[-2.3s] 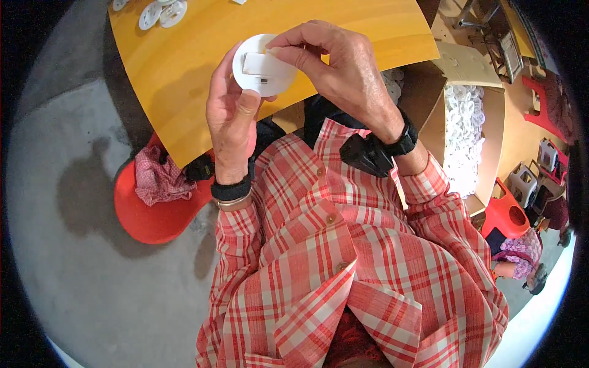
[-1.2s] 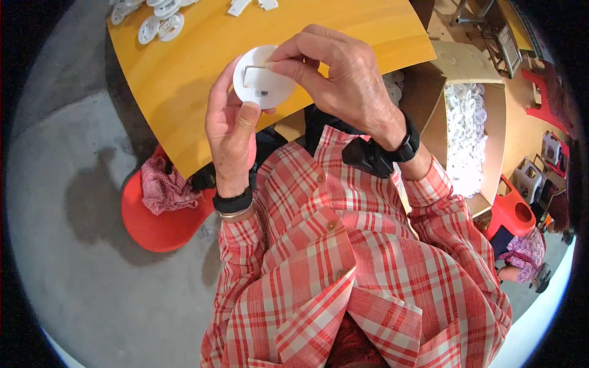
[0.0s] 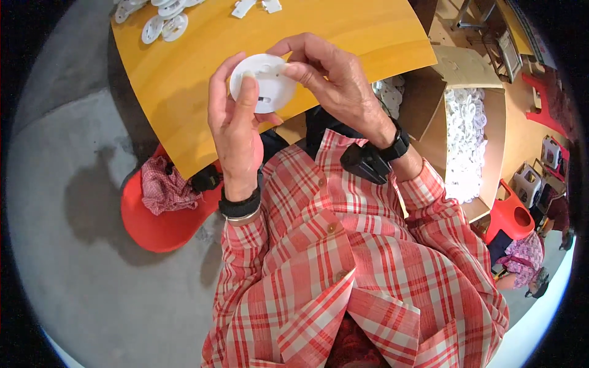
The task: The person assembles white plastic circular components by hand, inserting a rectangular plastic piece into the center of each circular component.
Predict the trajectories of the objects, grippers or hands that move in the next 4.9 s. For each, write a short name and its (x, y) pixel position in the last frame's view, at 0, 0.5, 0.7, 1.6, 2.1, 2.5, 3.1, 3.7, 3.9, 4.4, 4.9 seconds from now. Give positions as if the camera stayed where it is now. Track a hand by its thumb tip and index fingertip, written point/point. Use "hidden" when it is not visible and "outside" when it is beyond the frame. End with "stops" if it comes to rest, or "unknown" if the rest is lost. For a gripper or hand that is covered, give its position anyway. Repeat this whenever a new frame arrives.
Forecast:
white plastic disc: (262, 83) (260, 87) (265, 89) (263, 83) (262, 86) (261, 85) (269, 83) (265, 86) (258, 88) (254, 92) (257, 96)
white rectangular plastic cover: (263, 83) (261, 88) (266, 89) (261, 82) (261, 86) (259, 85) (270, 84) (263, 87) (257, 88) (254, 92) (258, 96)
left hand: (247, 80)/(240, 62) (253, 78)/(250, 66) (256, 81)/(253, 71) (220, 83)/(251, 63) (220, 89)/(248, 66) (221, 87)/(249, 64) (232, 86)/(256, 58) (229, 84)/(251, 63) (230, 80)/(247, 71) (248, 78)/(247, 77) (243, 81)/(248, 80)
right hand: (281, 71)/(280, 53) (285, 83)/(280, 67) (282, 83)/(283, 74) (297, 78)/(287, 59) (285, 89)/(267, 76) (287, 86)/(272, 67) (284, 69)/(287, 59) (271, 74)/(277, 61) (274, 76)/(275, 71) (270, 100)/(272, 79) (270, 91)/(274, 84)

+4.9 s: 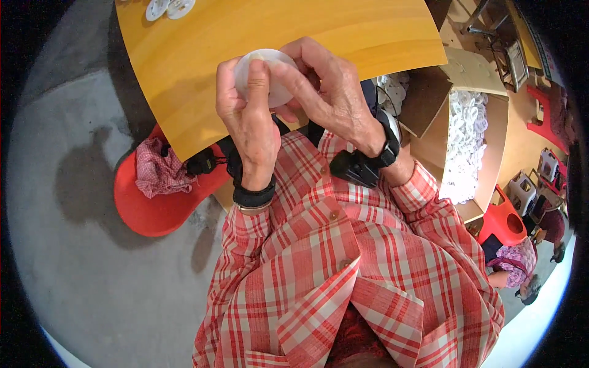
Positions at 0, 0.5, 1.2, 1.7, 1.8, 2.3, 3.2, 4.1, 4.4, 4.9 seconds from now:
white plastic disc: (266, 78) (273, 73) (268, 76) (265, 77) (265, 76) (275, 84) (300, 84) hidden hidden hidden
white rectangular plastic cover: (267, 78) (272, 73) (267, 76) (265, 77) (265, 76) (275, 84) (300, 84) hidden hidden hidden
left hand: (253, 62)/(258, 62) (236, 60)/(262, 49) (212, 69)/(264, 52) (263, 56)/(266, 54) (265, 58)/(266, 54) (274, 66)/(269, 53) (308, 72)/(306, 63) (239, 18)/(240, 21) (172, 18)/(158, 25) (153, 16)/(147, 19)
right hand: (280, 74)/(284, 68) (292, 61)/(290, 56) (288, 90)/(280, 66) (283, 93)/(295, 53) (280, 92)/(290, 53) (294, 98)/(300, 61) (318, 90)/(320, 74) (397, 97)/(397, 97) (398, 102)/(398, 100) (396, 104)/(395, 99)

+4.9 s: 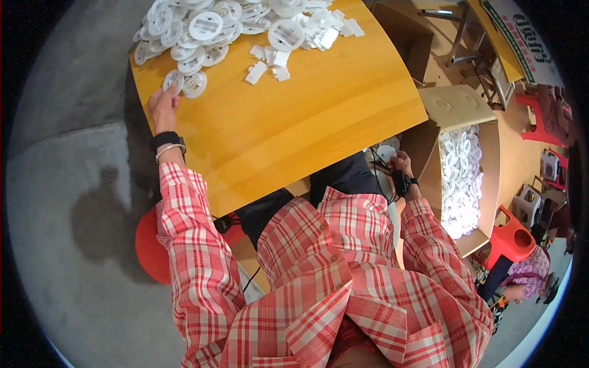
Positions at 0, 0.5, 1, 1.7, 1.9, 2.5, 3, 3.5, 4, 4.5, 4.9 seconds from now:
white plastic disc: (173, 83) (193, 131) (254, 142) (239, 147) (241, 149) (256, 154) (254, 150) (250, 157) (255, 160) (258, 157) (272, 162)
white rectangular plastic cover: (256, 73) (256, 73) (256, 73) (267, 79) (265, 88) (272, 127) (264, 137) (265, 146) (285, 130) (283, 160) (278, 152)
left hand: (174, 84)/(168, 85) (193, 130)/(196, 121) (235, 144)/(250, 133) (214, 155)/(243, 131) (214, 156)/(243, 132) (228, 159)/(253, 138) (226, 164)/(242, 135) (218, 174)/(228, 137) (234, 173)/(242, 135) (280, 173)/(239, 137) (264, 167)/(253, 138)
right hand: (391, 155)/(390, 150) (423, 140)/(422, 139) (275, 70)/(273, 61) (269, 78)/(266, 69) (270, 87)/(270, 79) (275, 122)/(269, 119) (271, 141)/(267, 134) (278, 149)/(275, 136) (297, 132)/(293, 123) (290, 156)/(285, 153) (288, 149)/(289, 140)

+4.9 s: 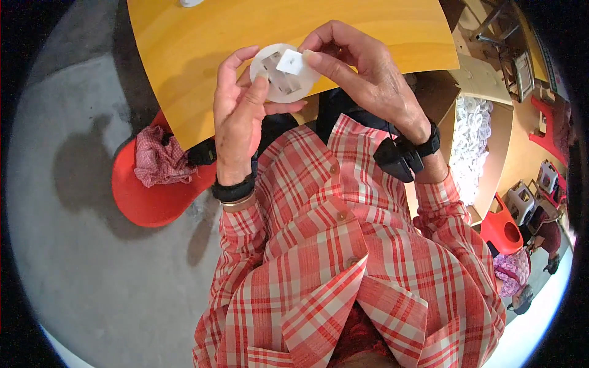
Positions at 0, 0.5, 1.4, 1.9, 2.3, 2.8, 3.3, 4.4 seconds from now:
white plastic disc: (283, 74) (290, 76) (281, 63) (260, 61) (255, 63) (259, 62) (264, 61) (273, 65)
left hand: (269, 81)/(256, 45) (273, 91)/(270, 56) (279, 88)/(251, 48) (257, 79)/(239, 52) (252, 80)/(237, 55) (255, 80)/(237, 54) (261, 80)/(242, 53) (269, 85)/(250, 52)
right hand: (308, 59)/(308, 51) (309, 56)/(309, 47) (306, 55)/(311, 46) (314, 47)/(301, 47) (317, 49)/(302, 50) (307, 64)/(301, 49) (306, 62)/(305, 44) (310, 59)/(303, 50)

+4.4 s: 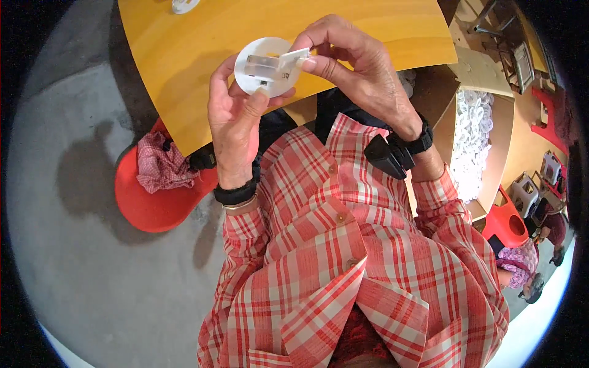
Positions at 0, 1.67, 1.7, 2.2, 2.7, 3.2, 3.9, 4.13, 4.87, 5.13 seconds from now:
white plastic disc: (267, 67) (276, 65) (277, 65) (275, 63) (270, 65) (268, 68) (267, 67) (271, 70) (285, 70) (299, 70)
white rectangular plastic cover: (293, 63) (277, 66) (278, 66) (276, 64) (270, 62) (269, 68) (268, 67) (272, 70) (285, 71) (299, 71)
left hand: (264, 87)/(243, 56) (276, 88)/(250, 54) (276, 88)/(250, 54) (276, 86)/(247, 53) (267, 89)/(242, 56) (262, 74)/(244, 48) (258, 54)/(256, 46) (268, 53)/(259, 46) (282, 61)/(277, 53) (296, 58)/(297, 56)
right hand: (303, 59)/(296, 50) (291, 54)/(294, 44) (292, 53)/(294, 44) (290, 52)/(296, 43) (294, 52)/(290, 44) (303, 85)/(279, 54) (287, 74)/(297, 61) (290, 79)/(298, 66) (303, 74)/(302, 62) (316, 75)/(317, 63)

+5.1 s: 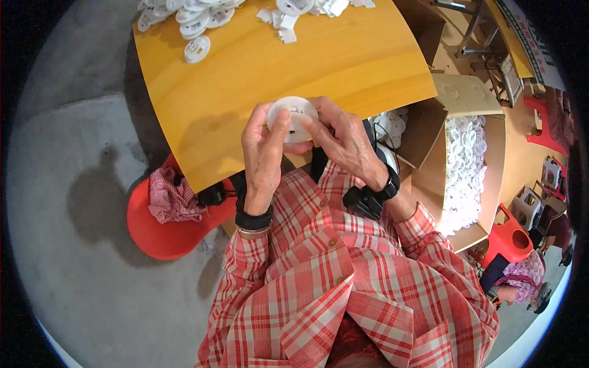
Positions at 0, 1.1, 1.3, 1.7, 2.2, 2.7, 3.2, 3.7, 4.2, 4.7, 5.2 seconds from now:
white plastic disc: (293, 120) (394, 136) hidden hidden hidden hidden hidden hidden hidden hidden hidden
white plastic disc: (197, 49) (193, 53) (190, 60) (233, 90) (275, 102) (265, 96) (265, 97) (266, 102) (286, 107) (286, 97) (283, 99)
white rectangular plastic cover: (287, 36) (287, 36) (287, 36) (287, 36) (291, 36) (307, 75) (302, 98) (304, 127) (284, 107) (297, 100) (295, 102)
left hand: (289, 110)/(291, 107) (211, 58)/(201, 44) (206, 63)/(193, 52) (199, 96)/(227, 81) (244, 109)/(269, 93) (235, 107)/(258, 87) (243, 110)/(257, 87) (228, 105)/(265, 86) (247, 100)/(289, 96) (267, 109)/(281, 87) (266, 108)/(275, 83)
right hand: (307, 123)/(309, 112) (395, 141)/(394, 146) (408, 133)/(405, 134) (402, 46)/(400, 42) (302, 48)/(295, 35) (319, 87)/(314, 71) (308, 131)/(308, 102) (320, 148)/(313, 135) (299, 102)/(298, 91) (308, 96)/(307, 92) (305, 97)/(306, 93)

